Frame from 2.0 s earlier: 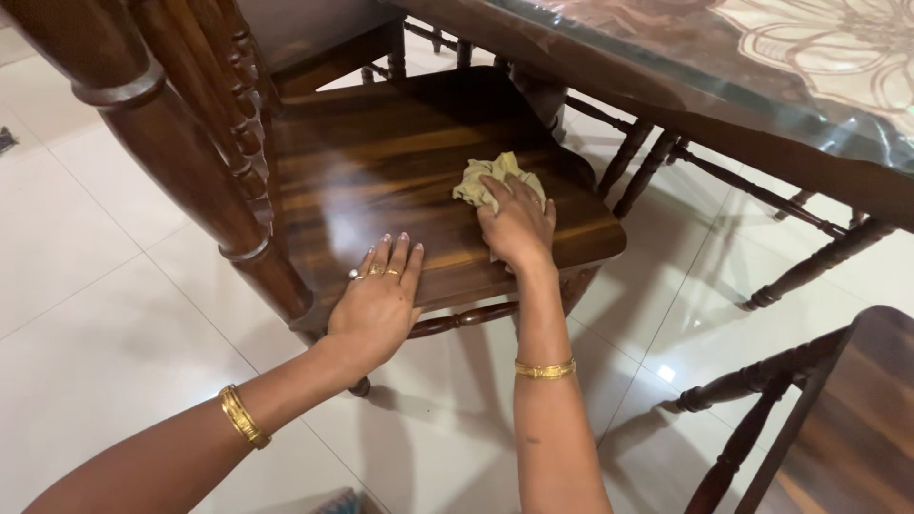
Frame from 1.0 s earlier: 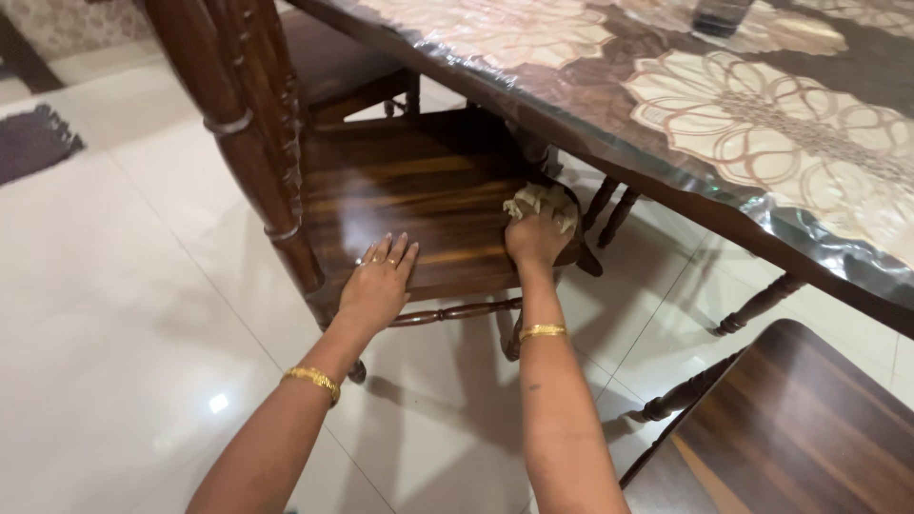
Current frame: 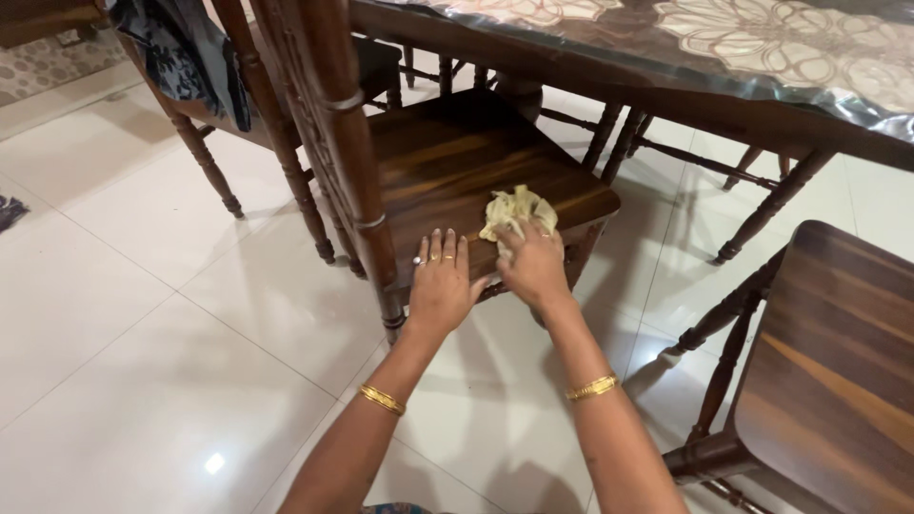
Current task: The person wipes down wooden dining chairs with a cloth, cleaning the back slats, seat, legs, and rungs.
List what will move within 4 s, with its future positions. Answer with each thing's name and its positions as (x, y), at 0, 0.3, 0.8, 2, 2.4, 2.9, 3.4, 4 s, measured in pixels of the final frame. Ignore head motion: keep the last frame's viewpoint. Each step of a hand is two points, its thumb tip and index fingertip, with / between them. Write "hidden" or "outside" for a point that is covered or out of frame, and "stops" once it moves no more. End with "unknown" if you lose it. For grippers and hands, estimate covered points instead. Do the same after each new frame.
pale yellow cloth: (517, 213) (517, 226) (523, 229) (517, 239) (519, 244) (518, 249) (495, 259) (454, 273)
dark wooden dining chair: (457, 178) (457, 178) (468, 199) (466, 199) (465, 203) (461, 207) (440, 218) (399, 234)
left hand: (485, 276)/(461, 236) (454, 271)/(452, 244) (459, 273)/(459, 251) (467, 297)/(461, 276) (436, 309)/(367, 275) (422, 291)/(372, 263) (400, 306)/(347, 279) (347, 309)/(300, 291)
right hand: (504, 260)/(497, 227) (513, 260)/(496, 234) (507, 253)/(498, 227) (506, 269)/(489, 241) (513, 272)/(493, 250) (515, 280)/(492, 257) (499, 295)/(472, 271) (452, 305)/(428, 285)

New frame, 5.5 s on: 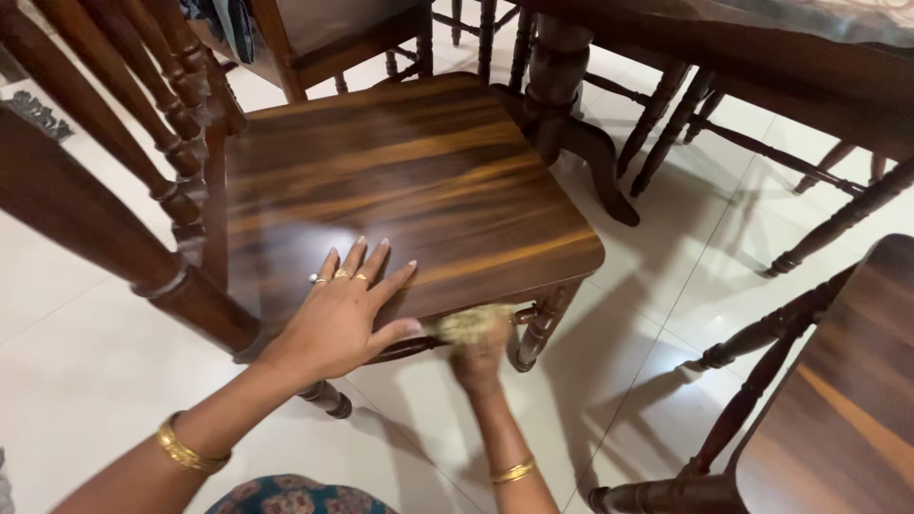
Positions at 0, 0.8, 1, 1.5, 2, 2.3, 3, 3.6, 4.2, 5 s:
pale yellow cloth: (473, 326) (540, 310) (452, 331) (512, 314) (500, 289) (523, 307) (535, 329) (543, 347) (535, 326) (466, 351)
left hand: (415, 323)/(411, 260) (407, 328)/(406, 259) (411, 325)/(408, 256) (442, 329)/(432, 271) (366, 357)/(364, 311) (340, 380)/(348, 323) (398, 356)/(388, 310) (427, 406)/(420, 368) (388, 379)/(391, 343) (416, 361)/(415, 360)
right hand: (468, 323)/(457, 318) (495, 306)/(527, 301) (421, 338)/(441, 320) (476, 312)/(518, 307) (494, 312)/(502, 291) (498, 303)/(543, 293) (334, 403)/(324, 387) (508, 345)/(516, 326) (506, 344)/(504, 319) (445, 371)/(437, 347)

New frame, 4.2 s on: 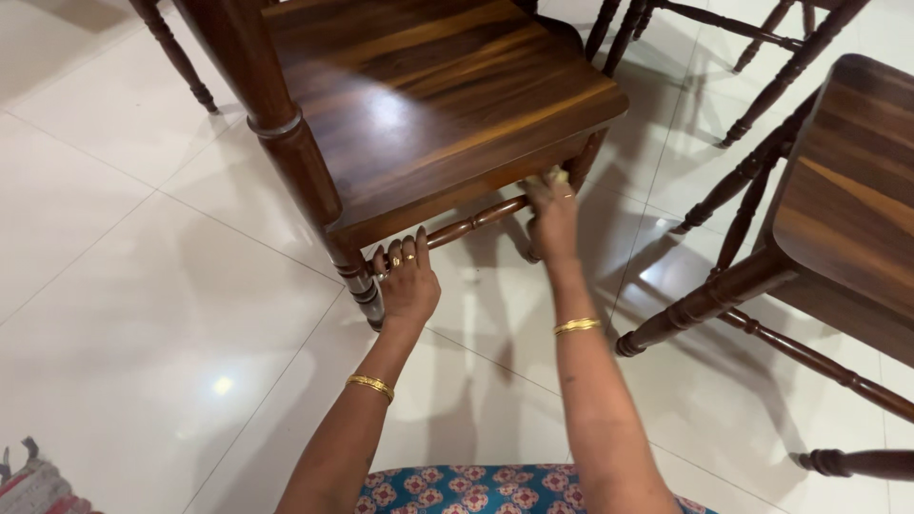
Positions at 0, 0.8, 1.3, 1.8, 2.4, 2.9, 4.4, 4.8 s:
pale yellow cloth: (548, 186) (494, 217) (486, 230) (513, 264) (517, 244) (520, 229) (543, 250) (597, 177)
left hand: (421, 267)/(417, 230) (444, 243)/(443, 242) (446, 240)/(443, 240) (440, 242)/(442, 231) (456, 243)/(450, 235) (451, 246)/(449, 214) (472, 266)/(465, 218) (477, 265)/(469, 219)
right hand: (524, 211)/(519, 186) (476, 241)/(467, 217) (463, 232)/(459, 221) (517, 278)/(524, 251) (502, 183)/(507, 184) (524, 228)/(529, 217) (566, 234)/(570, 213) (583, 186)/(604, 162)

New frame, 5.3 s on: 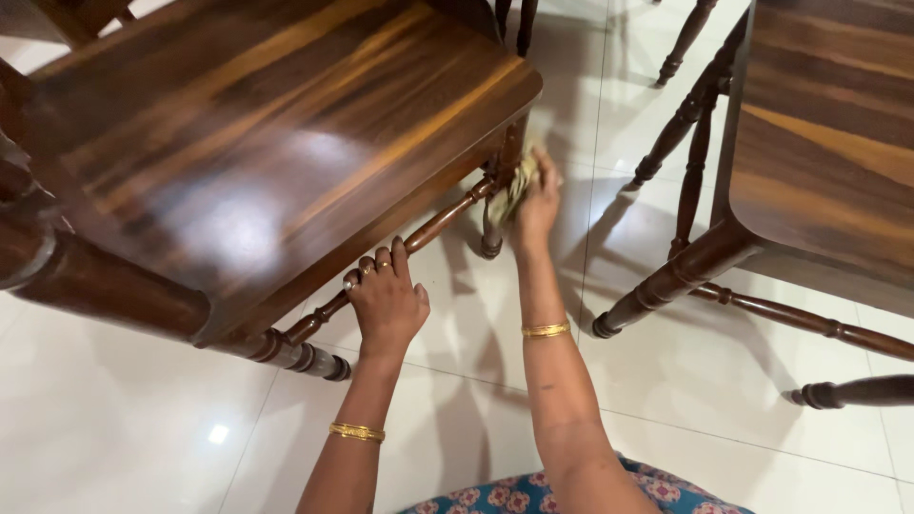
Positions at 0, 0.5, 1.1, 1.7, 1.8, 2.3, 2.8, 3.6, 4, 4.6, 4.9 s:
pale yellow cloth: (514, 186) (491, 261) (506, 226) (536, 176) (517, 216) (545, 166) (513, 238) (473, 252) (525, 225) (490, 285) (522, 160)
right hand: (533, 178)/(532, 153) (503, 252)/(507, 227) (495, 234)/(509, 209) (502, 204)/(533, 162) (501, 228)/(514, 196) (518, 217)/(518, 181) (499, 271)/(500, 260) (476, 273)/(470, 258) (532, 219)/(538, 203) (497, 282)/(498, 260) (530, 162)/(554, 132)

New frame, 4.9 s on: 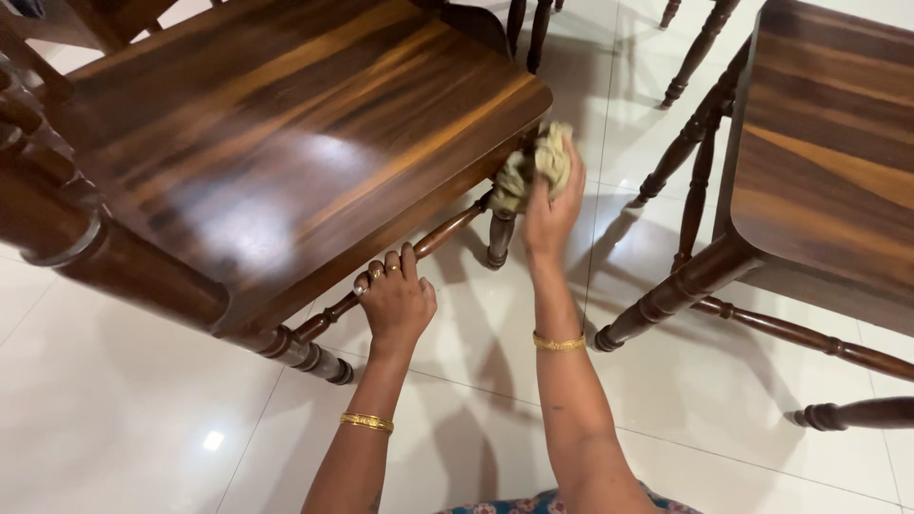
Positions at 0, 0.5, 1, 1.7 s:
pale yellow cloth: (531, 168) (488, 244) (545, 176) (484, 269)
right hand: (540, 171)/(564, 142) (502, 230)/(527, 211) (549, 184)/(563, 153) (512, 233)/(517, 231)

